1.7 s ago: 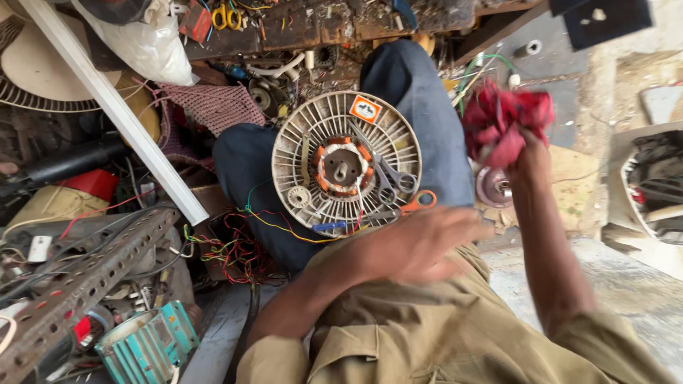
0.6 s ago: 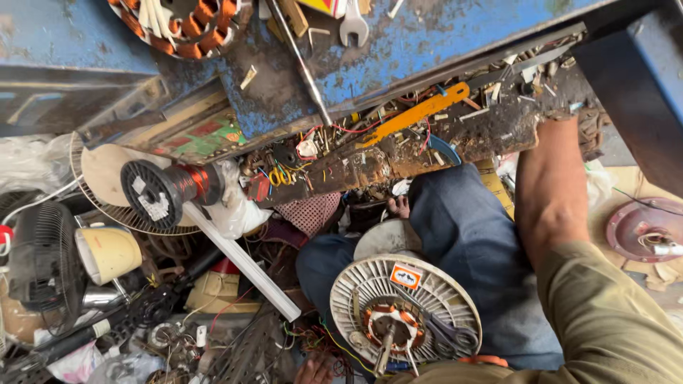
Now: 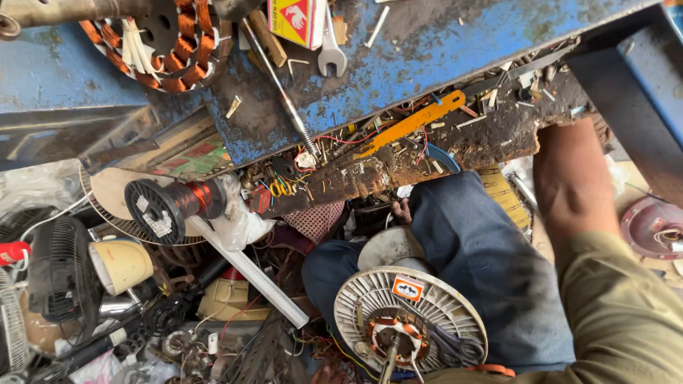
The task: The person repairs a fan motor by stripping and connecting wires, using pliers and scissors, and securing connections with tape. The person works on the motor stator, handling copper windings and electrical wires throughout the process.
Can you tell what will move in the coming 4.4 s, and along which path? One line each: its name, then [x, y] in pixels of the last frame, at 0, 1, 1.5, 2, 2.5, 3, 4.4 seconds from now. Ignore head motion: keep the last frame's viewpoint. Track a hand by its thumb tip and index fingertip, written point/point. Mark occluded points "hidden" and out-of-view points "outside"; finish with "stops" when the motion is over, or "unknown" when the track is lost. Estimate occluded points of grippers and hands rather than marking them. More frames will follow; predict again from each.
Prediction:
short white insulating sleeve: hidden hidden hidden hidden hidden [437, 383] outside
left hand: [330, 350]/[328, 343] [325, 352]/[322, 344] [316, 346]/[314, 338] [274, 356]/[273, 339] outside [340, 376]/[339, 375] outside
right hand: [556, 41]/[569, 32] [558, 26]/[570, 22] [556, 36]/[568, 35] [542, 145]/[555, 130] [551, 284]/[564, 267] [429, 383]/[435, 373] outside

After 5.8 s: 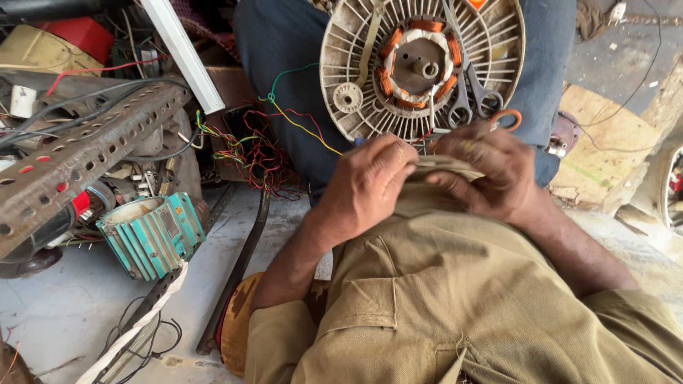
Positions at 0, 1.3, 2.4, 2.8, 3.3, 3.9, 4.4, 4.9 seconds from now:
short white insulating sleeve: [429, 163] [517, 91] hidden hidden hidden hidden hidden hidden
red lead wire with white sleeve: [432, 117] [432, 117] [419, 114] [433, 103] [430, 98] [435, 97] [414, 111] [413, 115]
left hand: [407, 163]/[404, 158] [417, 91]/[425, 81] [419, 110]/[419, 97] [432, 101]/[422, 92] [428, 101]/[421, 93] [431, 102]/[426, 99] [412, 125]/[401, 114] [413, 120]/[405, 114]
right hand: [433, 172]/[440, 147] [520, 98]/[513, 90] [437, 111]/[438, 87] [441, 99]/[441, 80] [441, 103]/[447, 86] [461, 110]/[444, 83] [429, 129]/[420, 94] [429, 126]/[412, 105]

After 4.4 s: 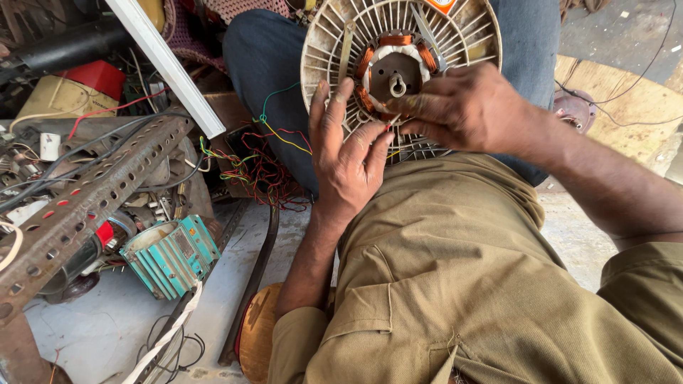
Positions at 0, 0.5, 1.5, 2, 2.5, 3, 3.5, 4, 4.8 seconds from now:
red lead wire with white sleeve: [391, 122] [390, 125] [408, 118] [428, 113] [419, 121] stops
left hand: [391, 134]/[378, 125] [392, 129]/[383, 124] [407, 165]/[394, 145] [399, 113]/[388, 94] [347, 116]/[341, 111] [399, 170]/[393, 160] [395, 162]/[385, 157] [407, 161]/[394, 153] [403, 149]/[396, 145]
right hand: [410, 136]/[396, 104] [411, 132]/[389, 115] [425, 143]/[410, 122] [445, 141]/[431, 125] [489, 117]/[481, 99] [488, 114]/[486, 107] [451, 147]/[444, 134] [438, 152]/[427, 135] [441, 136]/[442, 135]

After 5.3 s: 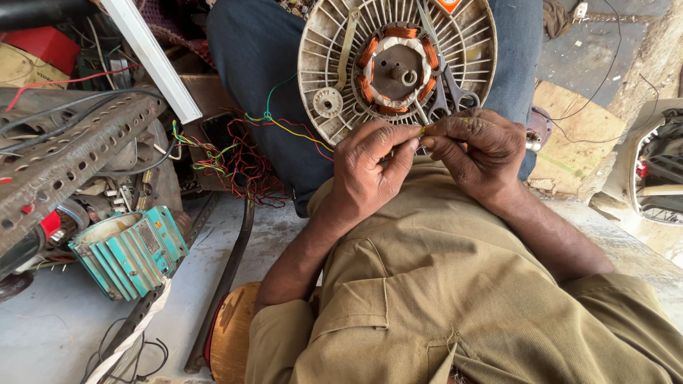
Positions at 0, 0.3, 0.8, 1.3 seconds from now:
right hand: [427, 140]/[433, 131] [424, 140]/[432, 128] [440, 140]/[438, 124] [439, 140]/[437, 129]

